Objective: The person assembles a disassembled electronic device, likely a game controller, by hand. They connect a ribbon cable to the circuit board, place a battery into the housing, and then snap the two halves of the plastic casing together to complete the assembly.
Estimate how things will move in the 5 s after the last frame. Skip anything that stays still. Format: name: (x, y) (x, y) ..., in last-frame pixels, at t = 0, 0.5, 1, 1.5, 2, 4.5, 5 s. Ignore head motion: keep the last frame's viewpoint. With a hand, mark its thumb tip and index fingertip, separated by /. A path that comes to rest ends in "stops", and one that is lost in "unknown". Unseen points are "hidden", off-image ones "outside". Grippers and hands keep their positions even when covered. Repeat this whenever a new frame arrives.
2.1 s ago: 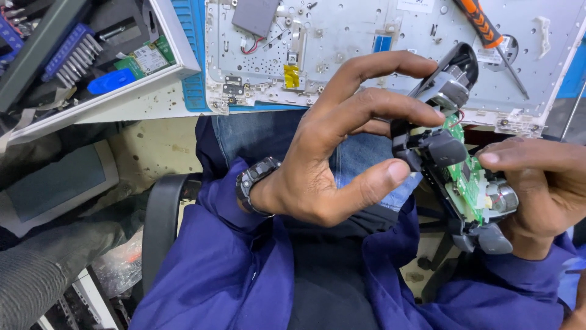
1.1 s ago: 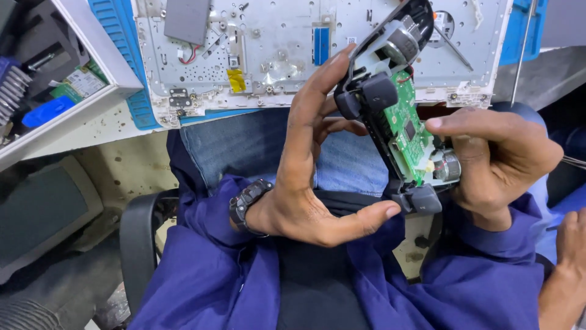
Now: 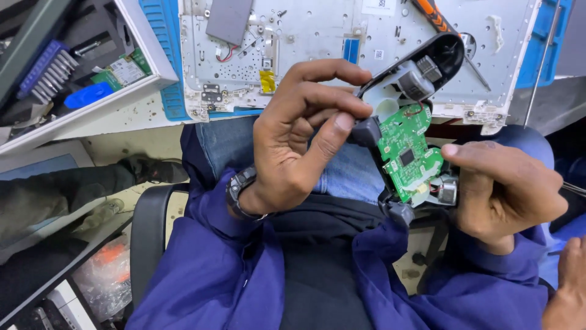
open game controller with green circuit board: (407, 148) (386, 83) (354, 62) (352, 67) (349, 63) (355, 67) (355, 67)
small white plastic bracket: (496, 33) (496, 33) (496, 33) (496, 33) (496, 33) (496, 33) (520, 40)
left hand: (345, 117)/(362, 107) (321, 105)/(321, 63) (303, 91)/(297, 64) (319, 98)/(311, 73) (296, 92)/(296, 76) (250, 84)/(224, 53) (281, 91)/(261, 63)
right hand: (473, 147)/(451, 152) (444, 34)/(435, 36) outside (343, 123)/(369, 82) (376, 132)/(422, 53) unknown

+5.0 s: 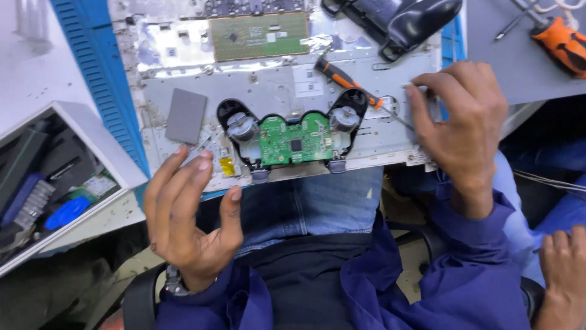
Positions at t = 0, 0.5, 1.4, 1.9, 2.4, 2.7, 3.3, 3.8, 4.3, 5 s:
open game controller with green circuit board: (295, 139) (295, 139) (295, 139) (295, 139) (295, 139) (295, 139) (279, 149) stops
small white plastic bracket: (430, 95) (407, 211) (254, 216) (260, 218) (271, 190) (269, 176) (266, 151) stops
left hand: (231, 184)/(208, 167) (263, 235)/(256, 217) (244, 237)/(233, 232) (236, 246)/(241, 242) (237, 221)/(225, 200) (328, 226)/(230, 152) (240, 152)/(199, 139) (241, 152)/(201, 138) (246, 150)/(199, 139) (235, 150)/(193, 138)
right hand: (409, 83)/(418, 85) (416, 206)/(413, 193) (275, 204)/(270, 199) (275, 256)/(270, 206) (268, 207)/(270, 182) (264, 165)/(262, 149) (265, 170)/(266, 149) (260, 168)/(266, 155) (257, 166)/(260, 153) (259, 174)/(267, 153)

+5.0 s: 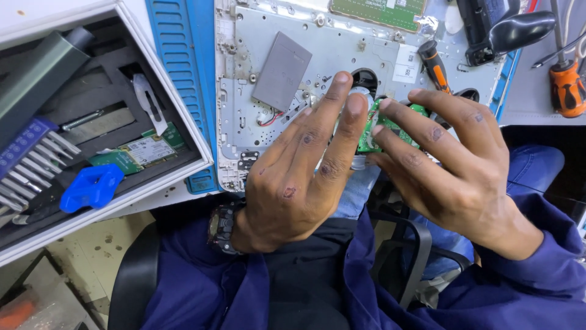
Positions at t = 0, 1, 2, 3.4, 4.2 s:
open game controller with green circuit board: (391, 128) (420, 137) stops
gray rectangular battery with wires: (282, 72) (289, 68) (477, 243) (446, 145) (468, 154)
left hand: (356, 124)/(359, 104) (293, 98)/(302, 52) (492, 285)/(526, 208) (456, 155)/(480, 125) (516, 174)/(476, 129)
right hand: (371, 156)/(381, 132) (477, 228)/(481, 215) (462, 289)/(496, 278) (466, 159)/(465, 154) (450, 147)/(449, 143)

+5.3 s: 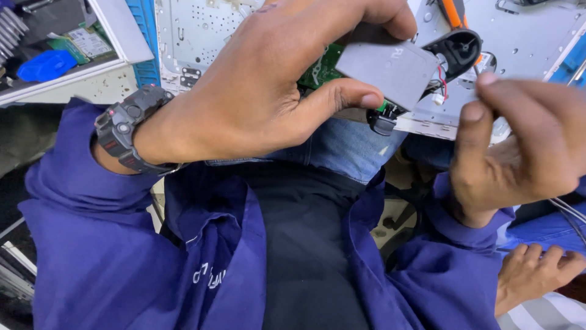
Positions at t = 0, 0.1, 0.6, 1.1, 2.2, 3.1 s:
gray rectangular battery with wires: (387, 69) (391, 66) (390, 57) (391, 68) (375, 69) (369, 66)
left hand: (387, 90)/(397, 40) (395, 91)/(402, 37) (393, 82)/(399, 15) (391, 92)/(402, 29) (378, 82)/(384, 36) (349, 67)/(374, 38)
right hand: (471, 97)/(480, 76) (466, 83)/(524, 41) (400, 54)/(439, 26) (460, 109)/(490, 101) (400, 98)/(408, 92) (405, 84)/(408, 83)

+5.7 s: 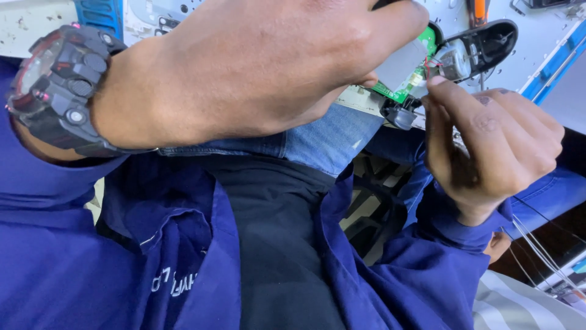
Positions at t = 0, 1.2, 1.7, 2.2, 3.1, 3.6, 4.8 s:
gray rectangular battery with wires: (398, 64) (400, 71) (400, 63) (397, 65) (394, 62) (390, 63) (409, 43)
right hand: (431, 82)/(436, 83) (434, 89)/(431, 86) (434, 80)/(431, 82) (437, 82)/(428, 82) (429, 77)/(429, 77) (431, 74)/(420, 82) (417, 110)/(405, 87)

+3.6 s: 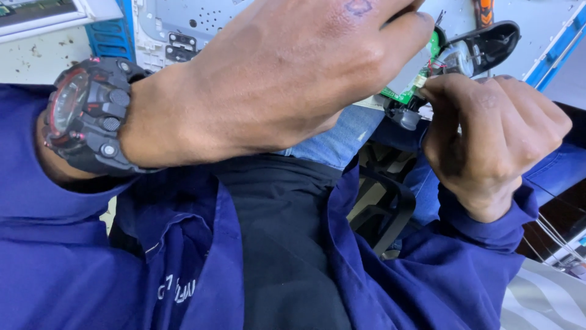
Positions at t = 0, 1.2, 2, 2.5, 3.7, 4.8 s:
gray rectangular battery with wires: (407, 72) (432, 57) (435, 63) (438, 67) (416, 84) (418, 87)
left hand: (328, 20)/(370, 47) (429, 74)/(432, 22) (433, 92)/(447, 24) (447, 92)/(440, 29) (413, 87)/(445, 48) (416, 96)/(427, 61)
right hand: (447, 79)/(434, 85) (432, 112)/(418, 90) (406, 128)/(408, 98) (403, 141)/(408, 93) (400, 133)/(407, 110) (398, 133)/(404, 110)

